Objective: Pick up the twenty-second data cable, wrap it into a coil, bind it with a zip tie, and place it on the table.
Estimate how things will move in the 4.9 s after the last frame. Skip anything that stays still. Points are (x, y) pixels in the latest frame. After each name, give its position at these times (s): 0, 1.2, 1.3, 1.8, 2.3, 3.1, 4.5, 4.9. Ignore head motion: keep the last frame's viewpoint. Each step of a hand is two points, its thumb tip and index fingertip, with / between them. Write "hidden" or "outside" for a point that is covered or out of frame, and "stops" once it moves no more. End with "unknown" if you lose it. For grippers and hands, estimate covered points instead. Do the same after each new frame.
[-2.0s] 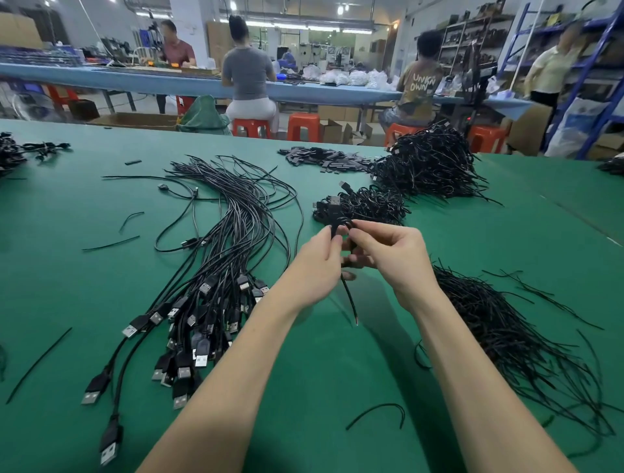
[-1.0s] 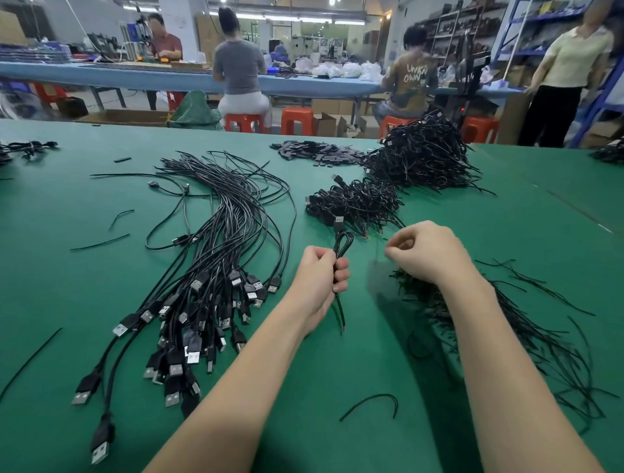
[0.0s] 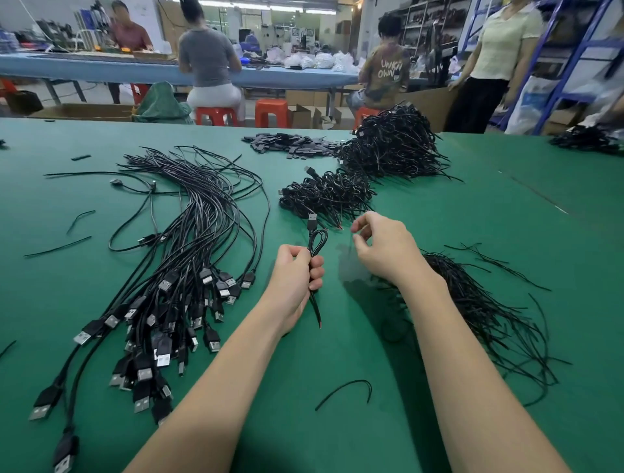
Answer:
black USB data cable: (313, 259) (298, 240) (293, 237) (335, 269) (305, 240) (305, 240) (294, 233) (289, 235)
thin black zip tie: (352, 237) (295, 227) (291, 224) (334, 252) (307, 231) (314, 231) (302, 227) (294, 228)
left hand: (303, 258)/(304, 254) (291, 228)/(290, 233) (288, 223)/(287, 227) (333, 264)/(324, 266) (314, 238)/(306, 234) (311, 237)/(313, 230) (300, 222)/(292, 217) (295, 221)/(289, 219)
right hand: (356, 234)/(352, 230) (312, 226)/(307, 223) (313, 227)/(311, 223) (337, 262)/(337, 255) (314, 230)/(310, 227) (317, 226)/(320, 231) (311, 227)/(307, 232) (295, 228)/(302, 220)

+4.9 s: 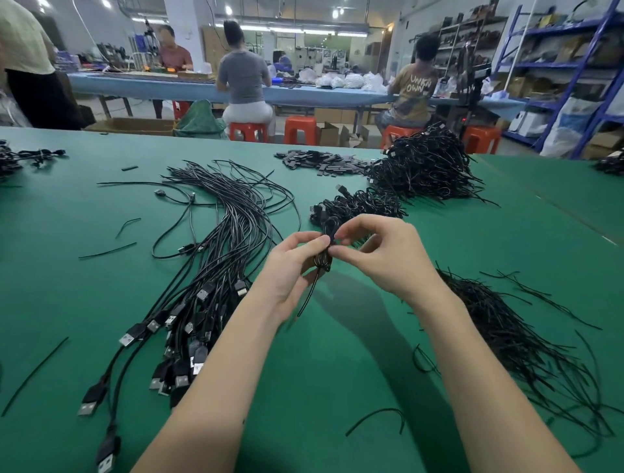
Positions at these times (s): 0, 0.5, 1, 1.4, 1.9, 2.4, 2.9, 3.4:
black USB data cable: (323, 254) (325, 249) (324, 251) (321, 253) (318, 256) (319, 259) (345, 207) hidden
left hand: (329, 240)/(324, 238) (326, 240)/(324, 245) (327, 243)/(324, 244) (325, 243)/(326, 245) (321, 242)/(322, 242) (319, 247)/(315, 249) (352, 195)/(352, 196) (336, 253)/(340, 268)
right hand: (330, 248)/(337, 240) (333, 245)/(339, 245) (335, 245)/(341, 236) (339, 248)/(338, 249) (331, 257)/(334, 247) (331, 261)/(334, 257) (344, 262)/(339, 276) (341, 266)/(339, 280)

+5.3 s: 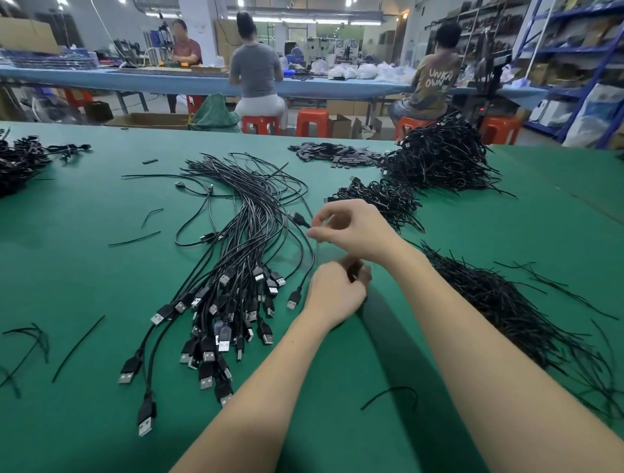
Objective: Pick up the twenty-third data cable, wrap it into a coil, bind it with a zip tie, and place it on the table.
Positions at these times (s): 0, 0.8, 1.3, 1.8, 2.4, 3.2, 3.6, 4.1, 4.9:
black USB data cable: (316, 228) (370, 253) (349, 286) (373, 241) (329, 267) (335, 279) (327, 255) (341, 256) (347, 259)
left hand: (364, 273)/(363, 274) (323, 219)/(351, 232) (290, 206)/(289, 224) (354, 241)/(375, 264) (349, 236)/(376, 256) (355, 252)/(373, 281) (320, 230)/(350, 236) (339, 229)/(360, 246) (344, 229)/(347, 247)
right hand: (308, 233)/(315, 232) (353, 267)/(366, 273) (362, 293)/(363, 312) (376, 227)/(368, 227) (369, 264)/(382, 254) (356, 269)/(372, 268) (337, 262)/(330, 260) (352, 277)/(343, 278) (357, 244)/(357, 252)

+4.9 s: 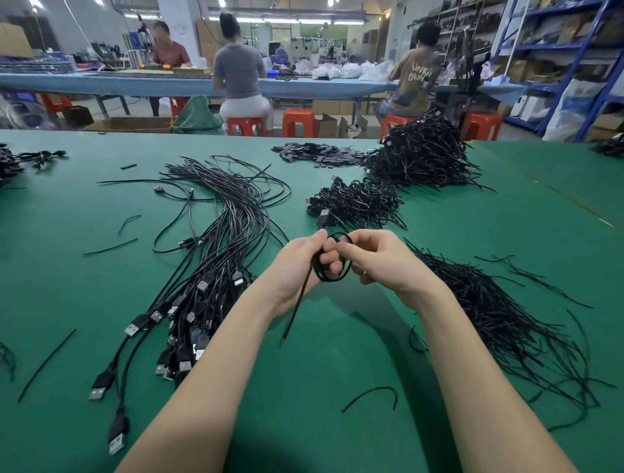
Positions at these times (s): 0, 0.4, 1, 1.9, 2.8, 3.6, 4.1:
black USB data cable: (330, 259) (332, 256) (335, 250) (348, 253) (323, 260) (324, 257) (335, 255)
thin black zip tie: hidden hidden hidden hidden (383, 264) (321, 253) (327, 252)
left hand: (324, 230)/(326, 248) (324, 226)/(328, 251) (325, 236)/(331, 250) (334, 253)/(335, 255) (315, 260)/(315, 255) (319, 260)/(319, 255) (322, 246)/(323, 258)
right hand: (337, 244)/(337, 252) (342, 235)/(341, 237) (347, 236)/(349, 243) (353, 228)/(356, 245) (385, 248)/(382, 251) (334, 256)/(330, 256) (343, 258)/(337, 261)

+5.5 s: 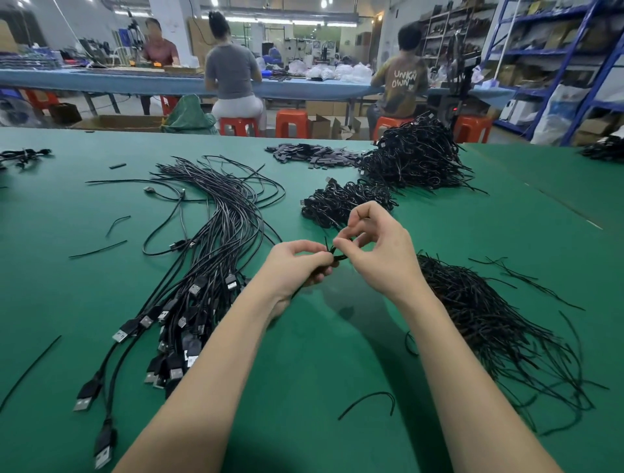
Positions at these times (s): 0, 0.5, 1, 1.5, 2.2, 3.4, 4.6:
black USB data cable: (331, 257) (316, 251) (319, 256) (333, 256) (348, 239) (316, 260) (324, 257)
thin black zip tie: (329, 247) (330, 244) (335, 248) (344, 251) (350, 246) (328, 251) (336, 247)
left hand: (331, 259)/(329, 254) (330, 252)/(333, 245) (333, 253)/(336, 253) (342, 255)/(344, 253) (349, 241)/(337, 238) (323, 248)/(312, 249) (330, 245)/(319, 239)
right hand: (337, 241)/(353, 229) (337, 247)/(334, 244) (344, 251)/(340, 249) (350, 246)/(350, 254) (349, 249)/(347, 250) (335, 262)/(334, 245) (337, 253)/(339, 255)

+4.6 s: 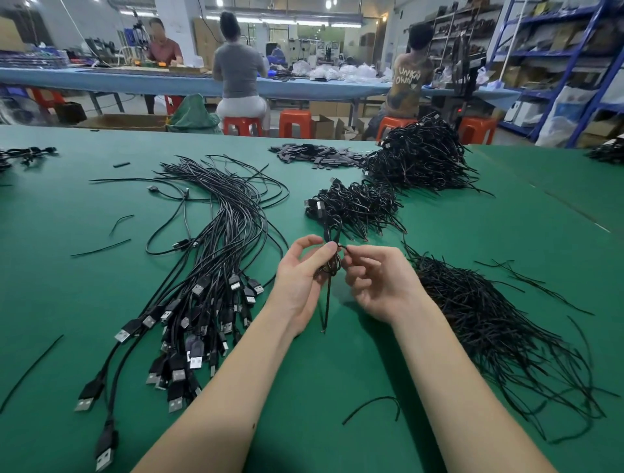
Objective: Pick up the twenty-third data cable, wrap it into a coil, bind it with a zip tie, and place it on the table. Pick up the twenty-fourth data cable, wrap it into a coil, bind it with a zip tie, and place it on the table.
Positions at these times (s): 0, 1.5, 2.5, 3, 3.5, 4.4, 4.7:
black USB data cable: (330, 258) (316, 214) stops
black USB data cable: (285, 241) (285, 241) (285, 241) (282, 259) (315, 246) (389, 272) (357, 294)
left hand: (335, 247)/(324, 240) (313, 210)/(309, 210) (347, 262)/(350, 274) unknown
right hand: (342, 254)/(344, 256) (350, 242)/(340, 253) (362, 239)/(359, 241) (296, 266)/(275, 267) (315, 240)/(317, 242) (362, 212)/(360, 220) (334, 247)/(336, 266)

